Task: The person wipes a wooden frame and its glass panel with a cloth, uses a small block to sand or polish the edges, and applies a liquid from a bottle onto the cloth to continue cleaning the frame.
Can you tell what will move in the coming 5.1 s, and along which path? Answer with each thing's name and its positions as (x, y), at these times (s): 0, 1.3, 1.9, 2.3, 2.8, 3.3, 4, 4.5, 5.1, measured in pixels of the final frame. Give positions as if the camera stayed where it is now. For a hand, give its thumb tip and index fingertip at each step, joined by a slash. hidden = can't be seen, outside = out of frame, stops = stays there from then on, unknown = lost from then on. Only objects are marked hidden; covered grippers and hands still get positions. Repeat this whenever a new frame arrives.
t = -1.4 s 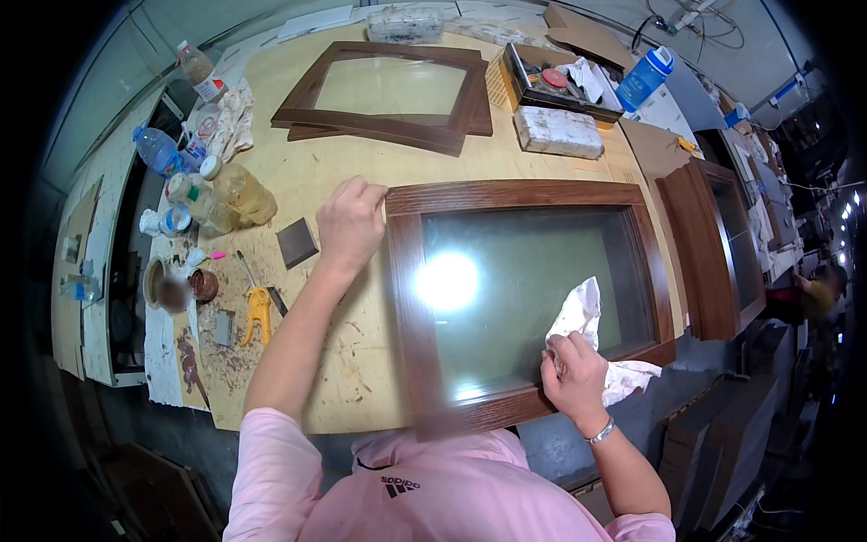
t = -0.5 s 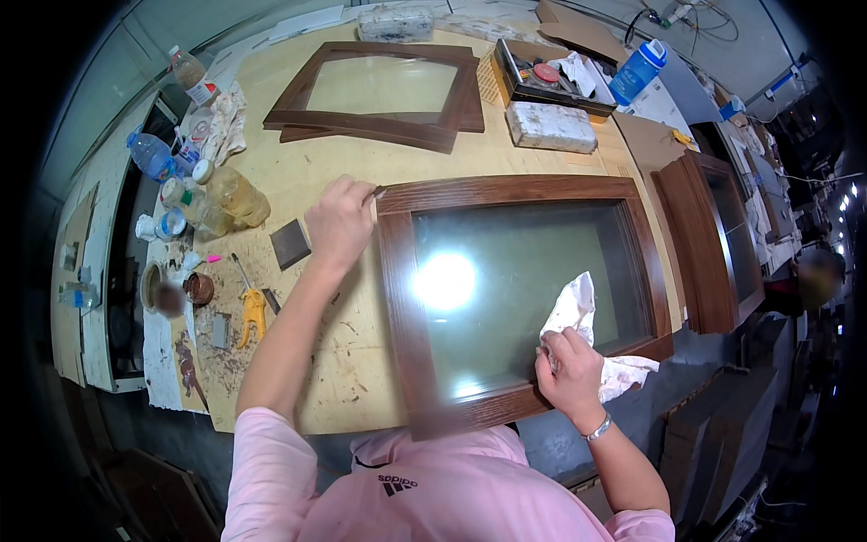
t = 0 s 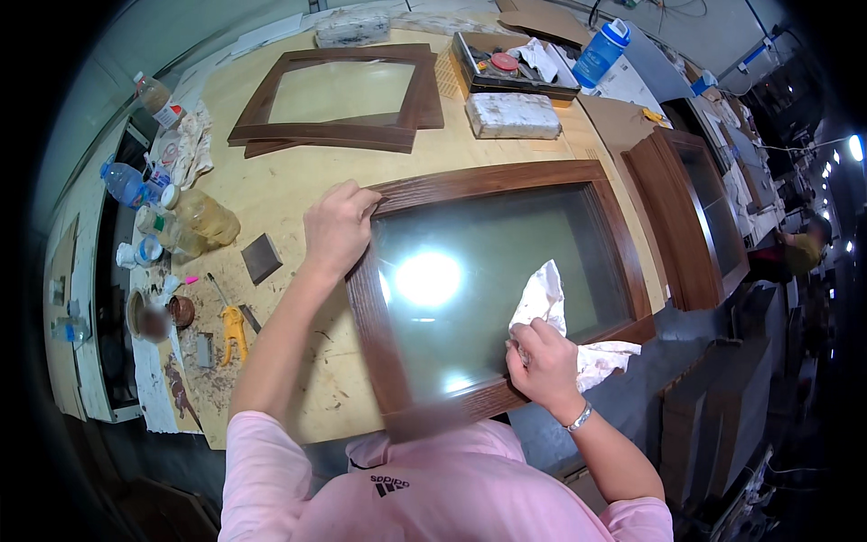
stained white cloth: (549, 318) (596, 304) (595, 303) (595, 304) (599, 302) (540, 319) (505, 339) (529, 308) (443, 324)
wooden frame with glass panel: (494, 280) (503, 279) (513, 271) (512, 271) (504, 278) (526, 294) (509, 279) (531, 274) (531, 270)
thin metal scraper blade: (378, 201) (369, 277) hidden hidden hidden (293, 292) stops
left hand: (369, 205)/(375, 202) (369, 279)/(361, 275) (355, 265)/(351, 267) (351, 238)/(348, 238) (342, 263)/(336, 257) (503, 333)/(489, 285) (523, 259)/(538, 235) (562, 221)/(580, 198) (439, 224)/(455, 204)
right hand: (515, 344)/(517, 335) (567, 333)/(573, 323) (579, 342)/(582, 328) (579, 341)/(583, 328) (582, 333)/(586, 324) (559, 314)/(542, 280) (609, 323)/(613, 308) (604, 331)/(606, 326) (601, 330)/(605, 326)

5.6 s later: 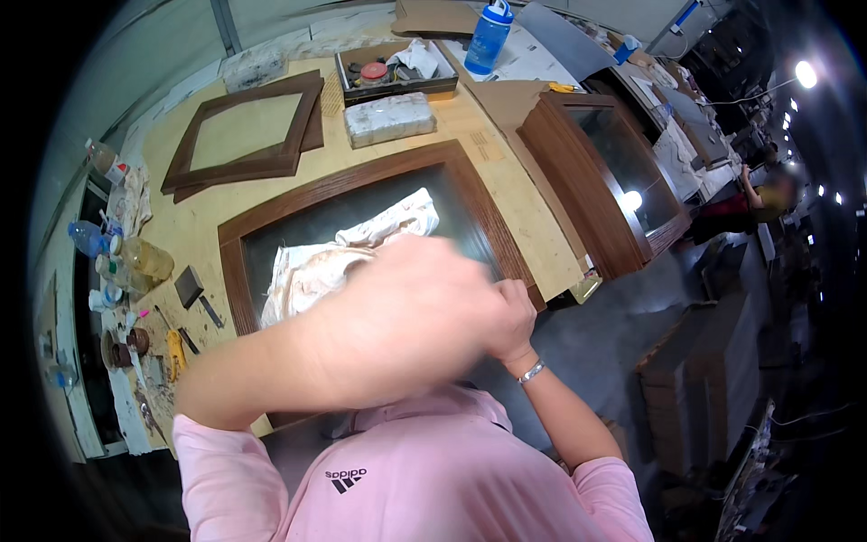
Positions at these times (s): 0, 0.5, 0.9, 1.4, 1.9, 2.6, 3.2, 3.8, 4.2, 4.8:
stained white cloth: (325, 264) (325, 264) (325, 264) (325, 264) (348, 306) (304, 195) (315, 234) (323, 234) (317, 240) (317, 245)
wooden frame with glass panel: (373, 257) (380, 278) (379, 280) (368, 282) (379, 276) (383, 273) (392, 275) (383, 259) stops
left hand: (443, 328)/(456, 314) (506, 490)/(542, 456) (473, 504)/(509, 479) (444, 519)/(476, 503) (316, 281)/(329, 264) (300, 242)/(316, 216) (309, 270)/(317, 249) (336, 278)/(339, 255) (335, 294)/(333, 273) (344, 305)/(336, 285)
right hand: (492, 305)/(493, 302) (492, 300)/(492, 297) (488, 294)/(486, 290) (492, 300)/(490, 296) (489, 300)/(489, 297) (478, 298)/(482, 298) (479, 299)/(484, 301) (519, 221)/(516, 218) (448, 96)/(447, 99) (407, 91)/(408, 91)

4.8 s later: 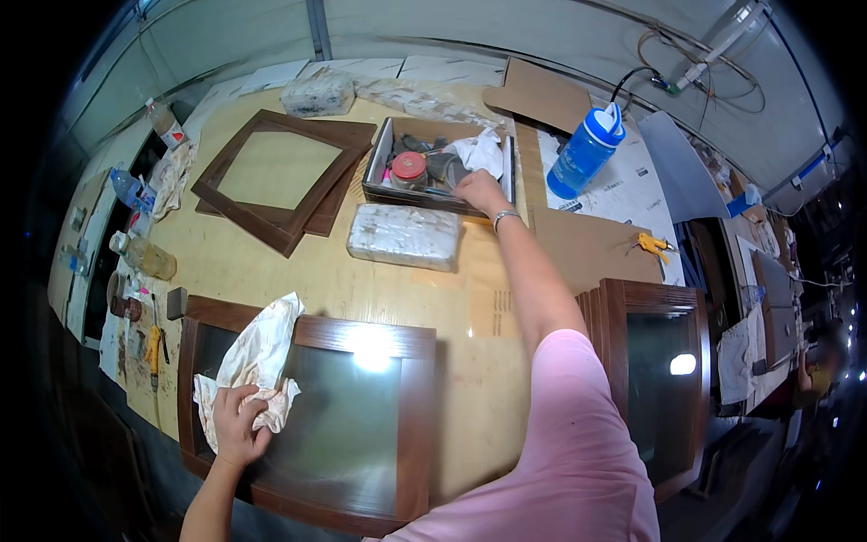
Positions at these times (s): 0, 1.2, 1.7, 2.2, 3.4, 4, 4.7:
stained white cloth: (253, 369) (254, 368) (254, 368) (253, 370) (173, 372) (229, 388) (272, 469)
wooden frame with glass panel: (309, 413) (309, 413) (309, 413) (309, 413) (292, 417) (302, 407) (303, 399)
smartphone: (444, 194) (458, 183) (463, 182) (448, 190) hidden hidden hidden
left hand: (263, 424)/(261, 407) (265, 425)/(261, 408) (266, 425)/(261, 408) (266, 424)/(261, 408) (192, 341)/(189, 325) (250, 368)/(234, 338) (269, 454)/(265, 435)
right hand: (455, 193)/(458, 193) (456, 176)/(455, 170) (463, 172)/(461, 166) (446, 186)/(444, 180) (358, 301)/(378, 309) (358, 299)/(381, 305) (373, 291)/(397, 296)

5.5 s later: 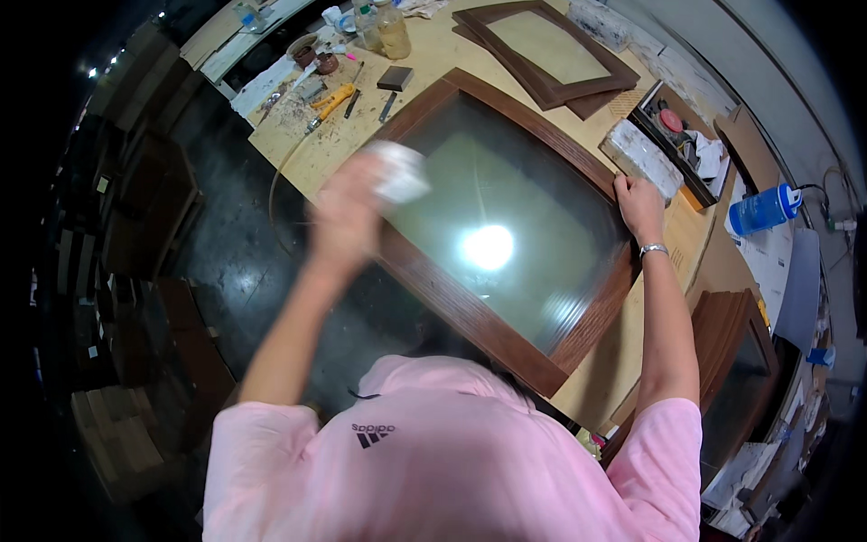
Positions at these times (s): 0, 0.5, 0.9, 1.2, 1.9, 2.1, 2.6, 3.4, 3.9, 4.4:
stained white cloth: (386, 176) (504, 310) (492, 309) (440, 257) (423, 205) (415, 177) (418, 138) (461, 137) (344, 115) (323, 127)
wooden frame with glass panel: (501, 217) (482, 211) (483, 214) (481, 214) (493, 210) stops
left hand: (368, 208)/(377, 185) (515, 355)/(545, 356) (496, 355)/(524, 356) (459, 302)/(492, 295) (385, 184)/(394, 195) (360, 144)/(368, 157) (391, 147)/(397, 137) (425, 162)/(438, 146) (260, 110)/(264, 98) (292, 94)/(311, 87)
right hand: (616, 172)/(621, 187) (614, 170)/(618, 188) (613, 170)/(614, 185) (610, 169)/(613, 184) (480, 233)/(473, 213) (467, 173)/(461, 164) (449, 109)/(443, 120) (506, 117)/(511, 91) (461, 82)/(470, 67) (342, 82)/(343, 89)

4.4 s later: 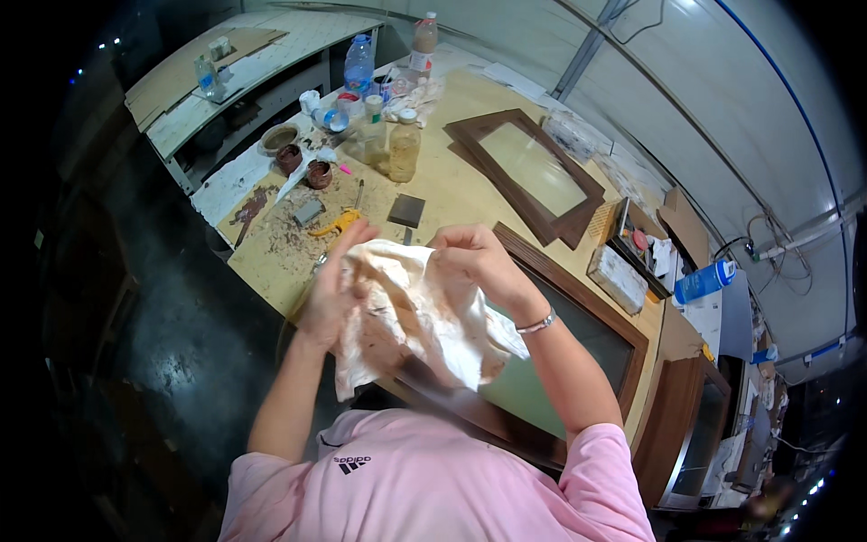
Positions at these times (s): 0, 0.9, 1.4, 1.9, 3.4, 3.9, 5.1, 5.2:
stained white cloth: (417, 314) (376, 274) (389, 260) (394, 260) (470, 241) (586, 336) (559, 359) (543, 342)
white-capped bottle of yellow liquid: (404, 148) (404, 150) (432, 181) (451, 175) (425, 156) stops
left hand: (374, 268)/(378, 250) (356, 240)/(366, 232) (379, 220)/(394, 214) (380, 223)/(396, 218) (485, 275)/(510, 255) (571, 404)/(596, 393) (510, 434)/(545, 426) (496, 418)/(530, 405)
right hand: (432, 260)/(433, 268) (401, 165)/(415, 139) (439, 196)/(422, 181) (450, 191)/(436, 174) (622, 374)/(629, 386) (626, 370)/(620, 385) stops

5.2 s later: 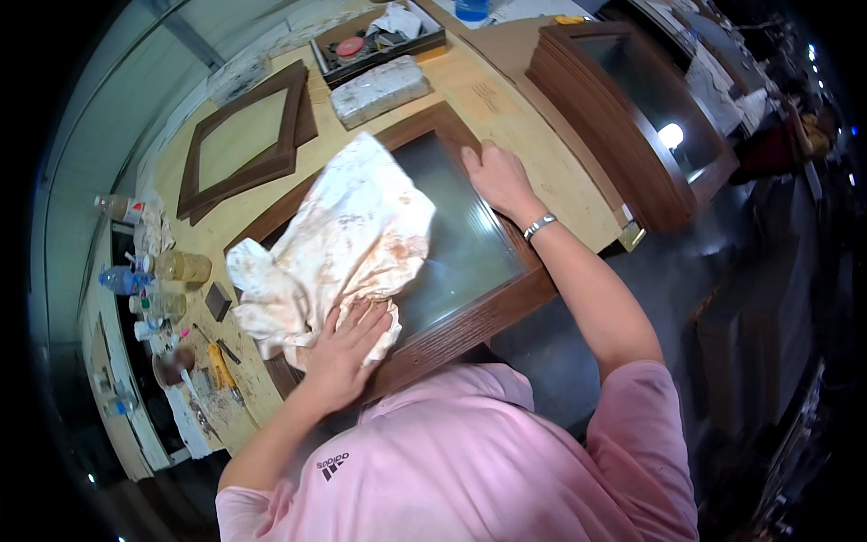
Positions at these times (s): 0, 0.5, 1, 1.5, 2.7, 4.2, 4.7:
stained white cloth: (339, 257) (365, 192) (399, 222) (403, 226) (338, 175) (327, 301) (352, 360)
left hand: (393, 351)/(404, 307) (455, 206)/(457, 164) (466, 328)/(488, 285) (479, 325)/(499, 284) (412, 182)/(410, 153) (414, 310)/(425, 274) (453, 351)/(467, 315)

